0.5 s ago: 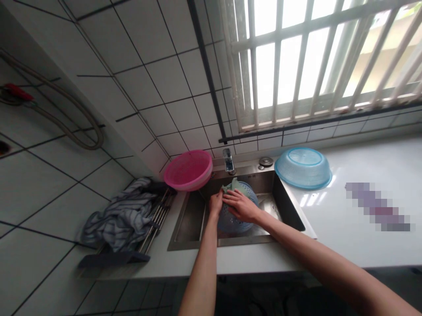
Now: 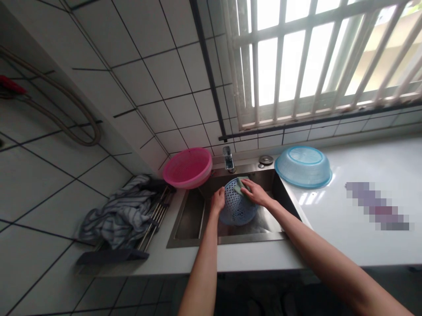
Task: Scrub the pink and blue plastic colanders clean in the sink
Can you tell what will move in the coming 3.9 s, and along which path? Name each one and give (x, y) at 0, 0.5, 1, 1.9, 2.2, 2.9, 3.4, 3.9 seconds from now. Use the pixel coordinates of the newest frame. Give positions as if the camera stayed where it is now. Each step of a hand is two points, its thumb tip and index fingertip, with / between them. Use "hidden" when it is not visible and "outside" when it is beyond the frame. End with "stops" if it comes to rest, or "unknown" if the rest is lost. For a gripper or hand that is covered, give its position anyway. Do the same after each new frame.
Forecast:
green cleaning cloth: (241, 185) (234, 187) (234, 186) (237, 186) (246, 185) (243, 188) (234, 189) (231, 186)
left hand: (223, 187)/(226, 192) (222, 184)/(225, 195) (223, 185)/(227, 196) (224, 186)/(230, 190) (222, 184)/(228, 197) (231, 186)/(235, 192) (221, 186)/(224, 195) (222, 187)/(224, 193)
right hand: (241, 189)/(239, 181) (229, 204)/(221, 197) (229, 204)/(222, 200) (232, 203)/(225, 195) (246, 182)/(242, 178) (244, 185)/(240, 180) (236, 197)/(229, 189) (230, 205)/(222, 201)

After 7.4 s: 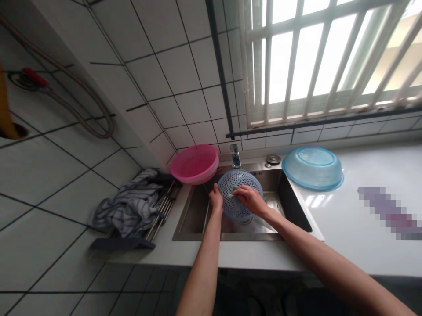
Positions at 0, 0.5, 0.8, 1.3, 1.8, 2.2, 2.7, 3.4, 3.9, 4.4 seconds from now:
pale blue perforated colander: (240, 195) (240, 195) (241, 196) (238, 194) (237, 194) (237, 194) (236, 190) (187, 129) (196, 158) (195, 162)
green cleaning cloth: (233, 192) (236, 189) (251, 178) (242, 184) (240, 196) (238, 206) (256, 186) (260, 195) (259, 195) (284, 175)
left hand: (216, 182)/(222, 193) (217, 182)/(222, 193) (218, 181)/(224, 191) (216, 181)/(222, 189) (213, 184)/(219, 189) (212, 183)/(218, 188) (215, 181)/(221, 190) (162, 146)/(164, 158) (210, 167)/(206, 170) (226, 183)/(229, 181)
right hand: (239, 195)/(234, 193) (241, 192)/(237, 189) (252, 181)/(250, 179) (248, 188)/(244, 185) (246, 198)/(240, 196) (245, 205)/(239, 204) (259, 187)/(256, 185) (258, 193)/(256, 190) (259, 195)/(256, 192) (281, 178)/(283, 174)

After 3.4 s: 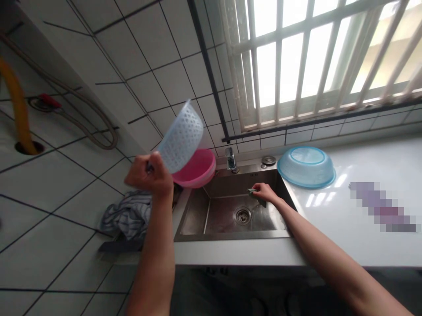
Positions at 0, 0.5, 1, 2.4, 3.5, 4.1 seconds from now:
pale blue perforated colander: (179, 140) (193, 164) (192, 168) stops
green cleaning cloth: (256, 197) (255, 197) (278, 176) hidden hidden hidden
translucent turquoise plastic colander: (306, 167) (306, 167) (306, 167) (249, 195) (238, 195) (241, 192)
left hand: (157, 157)/(160, 167) (206, 172)/(204, 175) (222, 186)/(225, 185) (217, 173)/(216, 168) (230, 154)/(233, 151) (231, 154)/(233, 152)
right hand: (255, 194)/(252, 192) (255, 197)/(253, 194) (275, 179)/(277, 175) (257, 187)/(260, 188) (251, 182)/(254, 184) (254, 179)/(258, 182)

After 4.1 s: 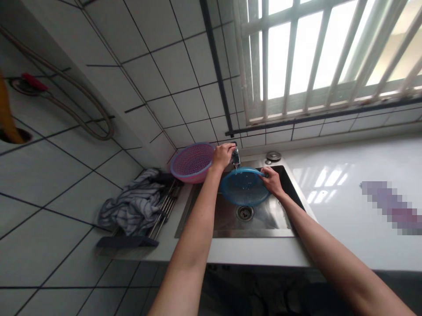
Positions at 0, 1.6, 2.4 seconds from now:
green cleaning cloth: hidden (260, 188) (248, 180)
translucent turquoise plastic colander: (245, 187) (251, 203) (251, 193)
left hand: (235, 147)/(237, 145) (238, 190)/(238, 186) (235, 184)/(235, 186)
right hand: (259, 174)/(263, 177) (260, 178)/(261, 181) (254, 169)/(256, 172)

